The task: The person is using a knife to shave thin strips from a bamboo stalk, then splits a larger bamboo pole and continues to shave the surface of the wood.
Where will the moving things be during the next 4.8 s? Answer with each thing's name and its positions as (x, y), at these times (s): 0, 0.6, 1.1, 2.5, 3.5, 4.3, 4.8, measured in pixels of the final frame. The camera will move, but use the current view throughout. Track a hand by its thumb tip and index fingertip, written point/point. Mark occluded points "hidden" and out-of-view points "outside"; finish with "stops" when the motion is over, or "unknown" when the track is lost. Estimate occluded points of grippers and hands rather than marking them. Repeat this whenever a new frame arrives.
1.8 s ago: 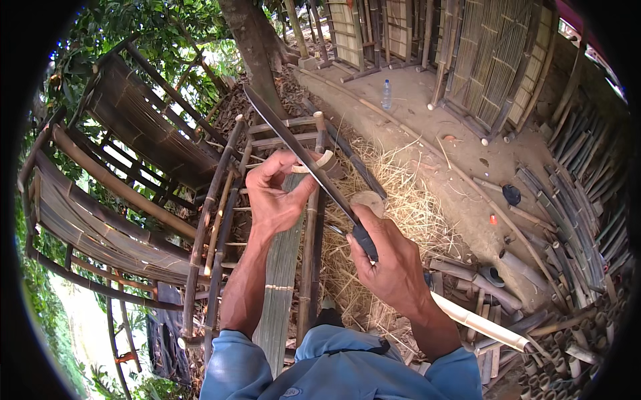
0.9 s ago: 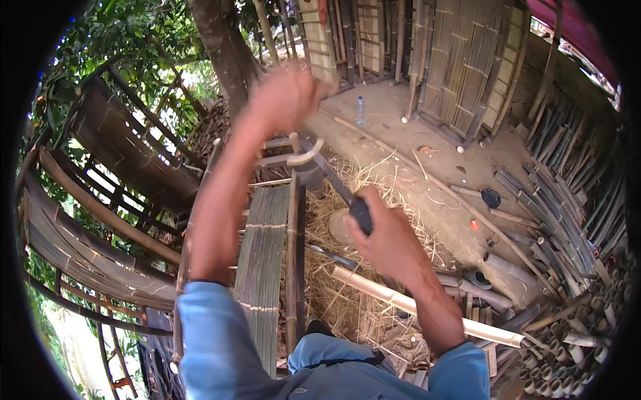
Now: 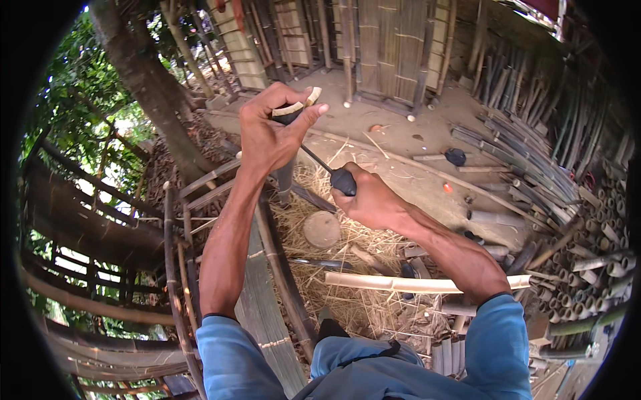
long knife with black handle: (317, 160) (296, 168) (319, 167) (209, 204) (226, 196) (272, 194) (293, 165)
long dark split bamboo piece: (287, 155) (256, 142) (284, 101) (206, 210) (215, 212) (238, 185) (265, 153)
left hand: (321, 106)/(312, 100) (295, 79)/(286, 69) (325, 89)/(298, 76) (213, 207)/(191, 199) (195, 210)/(165, 190) (241, 156)/(245, 147) (282, 114)/(273, 109)
right hand: (337, 193)/(344, 181) (311, 192)/(314, 186) (328, 177)/(329, 172) (270, 270)/(262, 226) (285, 260)/(288, 224) (283, 217)/(292, 197) (316, 197)/(316, 183)

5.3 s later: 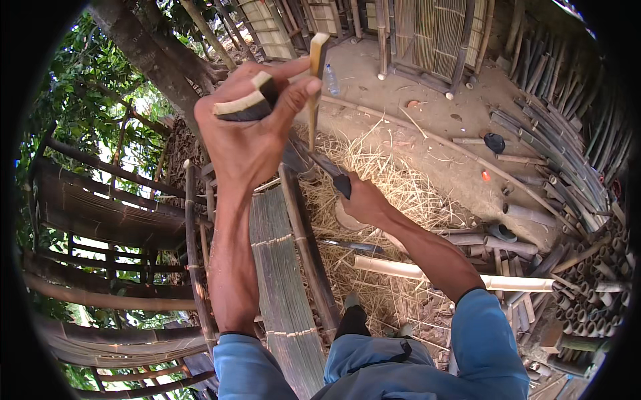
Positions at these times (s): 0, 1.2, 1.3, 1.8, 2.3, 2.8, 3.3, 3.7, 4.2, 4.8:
long knife with black handle: (322, 163) (417, 172) (438, 147) (434, 152) (434, 168) (469, 152) (385, 242) (344, 158) (345, 156) (385, 167)
long dark split bamboo piece: (290, 140) (309, 126) (338, 137) (427, 172) (442, 176) (463, 188) (376, 218) (355, 124) (347, 116) (421, 77)
left hand: (317, 84)/(304, 71) (302, 88)/(294, 82) (337, 112)/(330, 92) (414, 175)/(413, 160) (419, 186)/(431, 162) (549, 77)/(534, 71) (394, 168)/(383, 159) (381, 85)/(365, 61) (409, 78)/(391, 61) (478, 85)/(457, 46)
right hand: (344, 199)/(348, 189) (442, 273)/(442, 243) (450, 267)/(458, 227) (445, 275)/(481, 223) (442, 282)/(477, 228) (474, 260)/(485, 221) (385, 255)/(393, 245) (346, 195)/(346, 190) (347, 192)/(348, 185) (384, 177)/(390, 169)

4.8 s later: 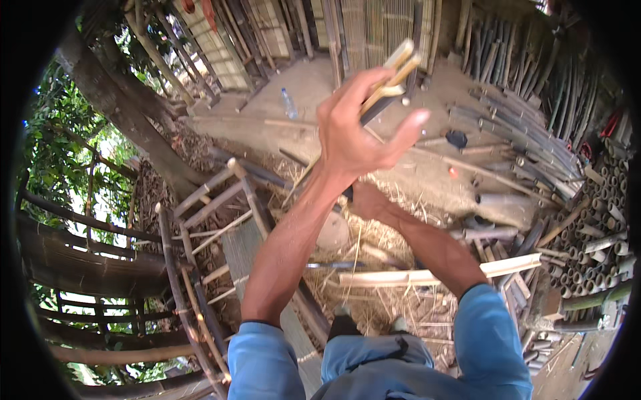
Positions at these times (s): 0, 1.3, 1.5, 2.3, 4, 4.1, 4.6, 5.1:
long knife with black handle: (346, 190) (429, 183) (420, 190) (421, 201) (282, 210) (277, 202) (290, 203) (316, 276)
long dark split bamboo piece: (369, 108) (388, 198) (394, 198) (419, 209) (250, 152) (251, 146) (236, 150) (215, 266)
left hand: (425, 105)/(402, 70) (381, 177)/(383, 164) (385, 183)/(386, 169) (410, 192)/(425, 181) (254, 92)/(242, 86) (244, 88)/(234, 86) (194, 86)/(198, 96) unknown
right hand: (347, 200)/(351, 191) (430, 290)/(448, 237) (424, 296)/(439, 241) (427, 292)/(440, 249) (285, 235)/(287, 229) (291, 227)/(286, 225) (307, 225)/(306, 209) (364, 306)/(352, 282)

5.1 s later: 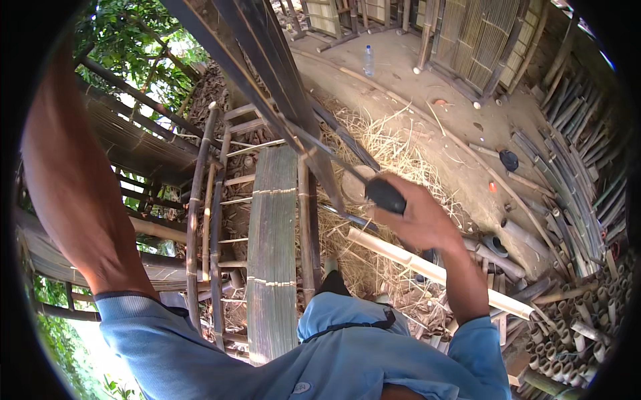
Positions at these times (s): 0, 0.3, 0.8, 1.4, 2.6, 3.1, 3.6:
long knife with black handle: (344, 165) (338, 207) (334, 233) (289, 149) (293, 170) (325, 194) (337, 167)
long dark split bamboo piece: (275, 90) (266, 108) (243, 105) (234, 117) (249, 143) (280, 153) (307, 143)
right hand: (372, 212)/(371, 188) (357, 249)/(364, 228) (341, 274)/(354, 253) (303, 211)/(314, 182) (297, 194)/(309, 187) (332, 205)/(337, 201) (349, 179)/(353, 172)

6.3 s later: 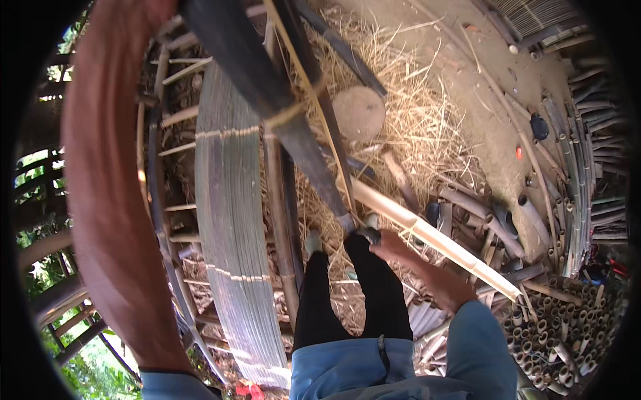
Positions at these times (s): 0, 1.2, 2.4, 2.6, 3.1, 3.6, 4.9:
long knife with black handle: (361, 231) (482, 92) (374, 181) (372, 153) (358, 127) (344, 166) (359, 223)
long dark split bamboo piece: hidden outside outside (336, 22) (314, 81) (301, 85) (331, 145)
right hand: (373, 248)/(378, 241) (415, 164)/(427, 157) (390, 256)/(414, 217) (380, 228)/(397, 188) (376, 181)/(384, 138) (361, 201)/(365, 177) (359, 234)/(362, 238)

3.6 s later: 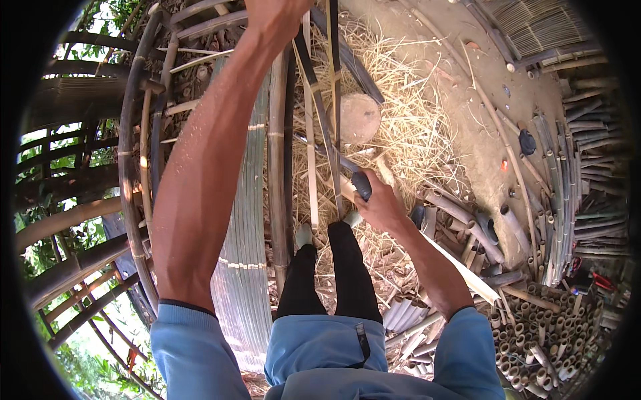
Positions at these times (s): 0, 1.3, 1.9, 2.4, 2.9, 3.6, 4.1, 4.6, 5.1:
long knife with black handle: (346, 167) (350, 219) (350, 223) (393, 223) (388, 208) (384, 240) (380, 262) (379, 274) (387, 260)
long dark split bamboo piece: (320, 95) (335, 147) (331, 147) (172, 243) (87, 318) (197, 202) (210, 193) (204, 189) (182, 193)
left hand: outside (353, 84)/(342, 81) (364, 92)/(363, 97) unknown
right hand: (358, 198)/(363, 177) (350, 229)/(352, 233) (353, 234)/(357, 230) (379, 234)/(383, 225) (388, 242)/(396, 235) (399, 288)/(414, 280) (373, 274)/(388, 267) (370, 284)/(384, 283) (388, 292)/(401, 286)

